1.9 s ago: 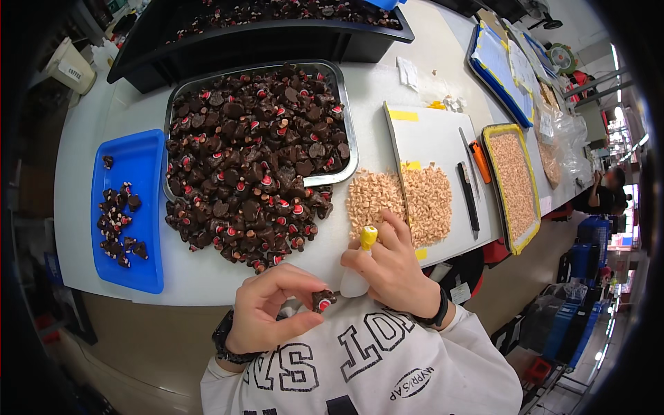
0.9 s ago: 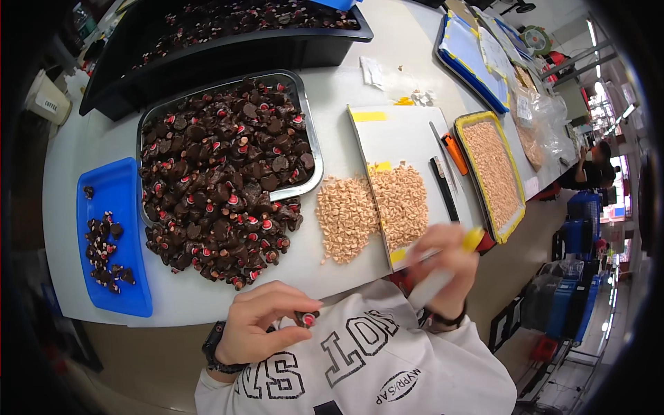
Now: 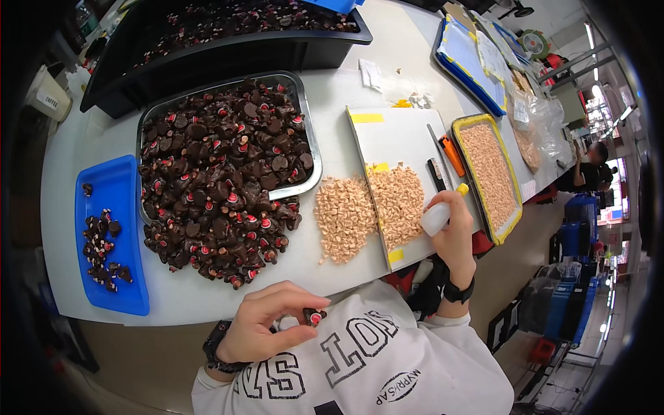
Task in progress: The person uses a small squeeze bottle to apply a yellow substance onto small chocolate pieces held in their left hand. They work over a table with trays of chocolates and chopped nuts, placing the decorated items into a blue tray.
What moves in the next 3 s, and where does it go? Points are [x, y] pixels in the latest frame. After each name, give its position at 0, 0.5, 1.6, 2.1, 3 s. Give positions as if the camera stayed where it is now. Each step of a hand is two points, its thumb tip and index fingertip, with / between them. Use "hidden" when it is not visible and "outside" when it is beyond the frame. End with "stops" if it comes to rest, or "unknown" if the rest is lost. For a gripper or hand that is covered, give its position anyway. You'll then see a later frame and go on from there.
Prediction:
small squeeze bottle with yellow cap: [441, 213] [442, 213] [358, 302] [371, 292] [397, 289]
chocolate-brown piece with red spot: [314, 316] [322, 318] [318, 327] [319, 324] [308, 305]
left hand: [314, 332]/[324, 299] [319, 335]/[331, 300] [314, 347]/[319, 277] [311, 341]/[324, 287] [305, 327]/[311, 284]
right hand: [429, 217]/[436, 201] [432, 215]/[439, 201] [337, 303]/[334, 290] [335, 295]/[343, 293] [336, 302]/[359, 314]

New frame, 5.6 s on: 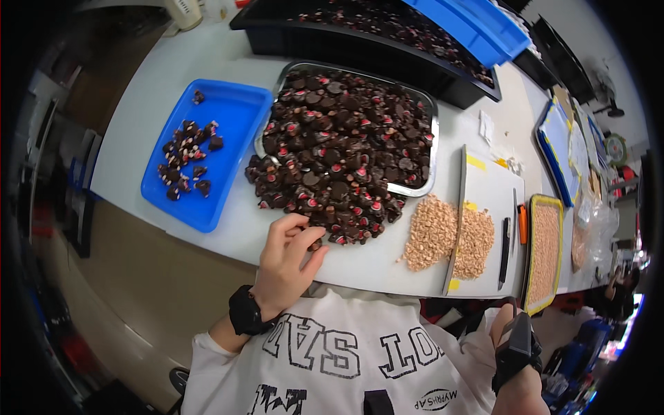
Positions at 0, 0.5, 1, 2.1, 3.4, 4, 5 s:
small squeeze bottle with yellow cap: hidden [501, 360] [442, 319] [451, 312] [407, 281] [441, 322] [421, 303]
chocolate-brown piece with red spot: [314, 243] [305, 234] [356, 259] [377, 285] [364, 283] [377, 300] [383, 304]
left hand: [322, 249]/[323, 229] [307, 246]/[306, 222] [352, 269]/[365, 249] [365, 301]/[381, 267] [355, 296]/[364, 267] [368, 317]/[390, 276] [371, 318]/[398, 267]

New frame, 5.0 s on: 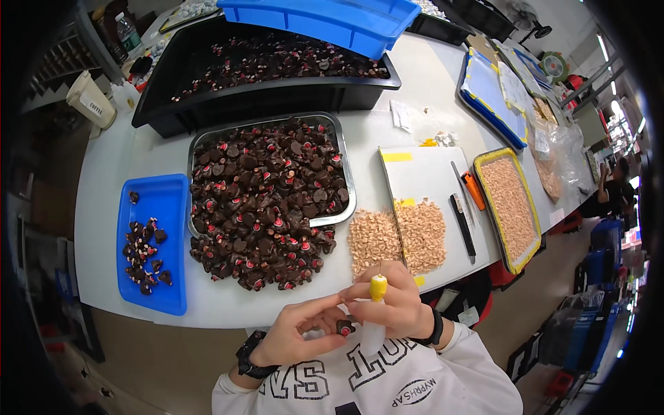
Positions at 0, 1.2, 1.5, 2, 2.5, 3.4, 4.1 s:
small squeeze bottle with yellow cap: [375, 317] [373, 329] [479, 285] [457, 256] [460, 254] [371, 324] [386, 320]
chocolate-brown piece with red spot: [345, 328] [337, 317] [332, 315] [330, 308] [329, 308] [343, 336] [331, 317]
left hand: [341, 342]/[344, 292] [336, 331]/[326, 287] [334, 325]/[339, 302] [332, 320]/[335, 294] [331, 320]/[335, 294] [337, 351]/[347, 308] [330, 327]/[324, 295]
right hand: [358, 315]/[349, 305] [354, 327]/[352, 321] [448, 274]/[457, 267] [444, 259]/[452, 245] [448, 256]/[456, 243] [344, 338]/[347, 324] [358, 328]/[365, 324]

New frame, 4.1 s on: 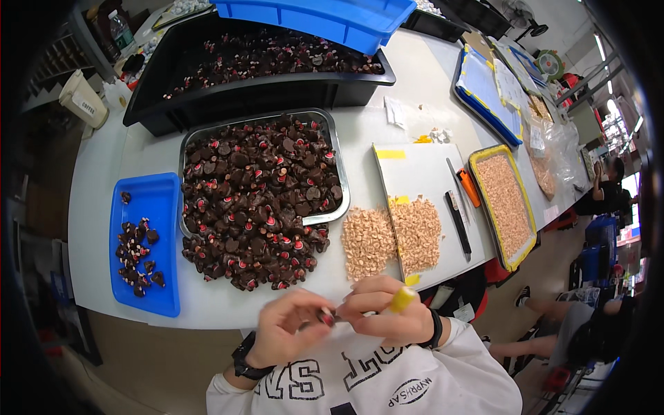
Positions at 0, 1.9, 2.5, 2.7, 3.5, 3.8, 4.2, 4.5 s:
small squeeze bottle with yellow cap: [382, 320] [369, 313] [368, 315] [368, 314] [391, 332] [392, 324] [389, 323] [387, 322]
chocolate-brown piece with red spot: [326, 316] [156, 258] stops
chocolate-brown piece with red spot: hidden hidden [280, 291] [278, 294] [311, 318] [313, 305] [320, 310] [321, 312]
left hand: [325, 327]/[318, 295] [282, 306]/[277, 290] [287, 294]/[277, 283] [284, 299]/[274, 289] [308, 327]/[313, 307] [308, 319]/[313, 297] [309, 323]/[313, 293] [309, 325]/[313, 296]
right hand: [353, 328]/[361, 324] [343, 321]/[349, 313] [343, 322]/[348, 317] [342, 321]/[349, 316] [384, 374]/[349, 318] [398, 362]/[349, 304] [409, 346]/[347, 309] [396, 339]/[345, 310]

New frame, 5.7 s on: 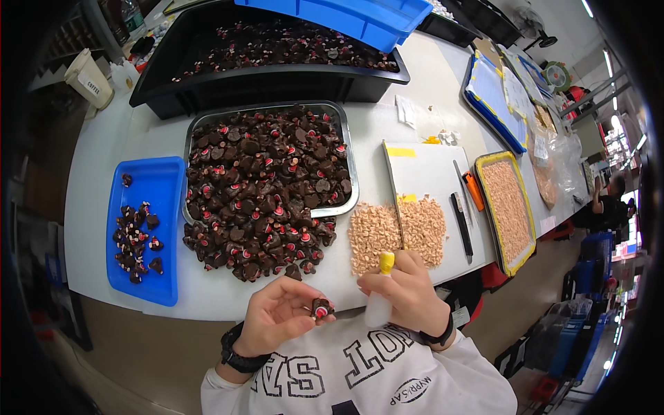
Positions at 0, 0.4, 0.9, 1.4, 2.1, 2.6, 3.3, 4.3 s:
small squeeze bottle with yellow cap: [381, 295] [360, 281] [359, 283] [377, 313] [373, 318] [460, 241] stops
chocolate-brown piece with red spot: [322, 309] [323, 315] [325, 312] [329, 315] [330, 324] [329, 322] [333, 320] [334, 321]
left hand: [309, 323]/[313, 292] [311, 327]/[315, 298] [312, 325]/[320, 297] [315, 319]/[331, 299] [320, 330]/[338, 312] [320, 331]/[339, 310] stops
right hand: [380, 293]/[363, 282] [368, 281]/[351, 268] [366, 284]/[351, 272] [348, 328]/[360, 318] [355, 327]/[355, 319] [450, 241]/[458, 233] stops

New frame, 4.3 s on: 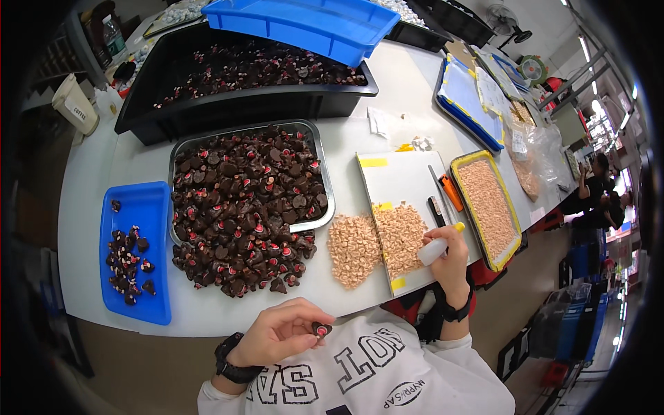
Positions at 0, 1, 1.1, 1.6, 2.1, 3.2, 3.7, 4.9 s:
small squeeze bottle with yellow cap: [439, 246] [353, 326] [350, 331] [374, 317] [368, 321] [380, 314] [379, 312] [364, 324]
chocolate-brown piece with red spot: [322, 330] [331, 339] [329, 340] [320, 315] [318, 313] [186, 311] [147, 264] [147, 264]
chocolate-brown piece with red spot: hidden hidden hidden hidden hidden hidden [250, 296] [255, 331]
left hand: [314, 341]/[330, 320] [324, 355]/[340, 321] [322, 355]/[339, 320] [315, 329]/[323, 294] [318, 329]/[317, 299] [184, 325]/[178, 302] [253, 305]/[243, 289] [267, 344]/[235, 309]
right hand: [429, 241]/[436, 236] [340, 325]/[330, 317] [337, 327]/[330, 321] [347, 324]/[348, 319] [344, 320]/[350, 311] [340, 313]/[367, 299] [341, 309]/[357, 304] [361, 372]/[334, 333]

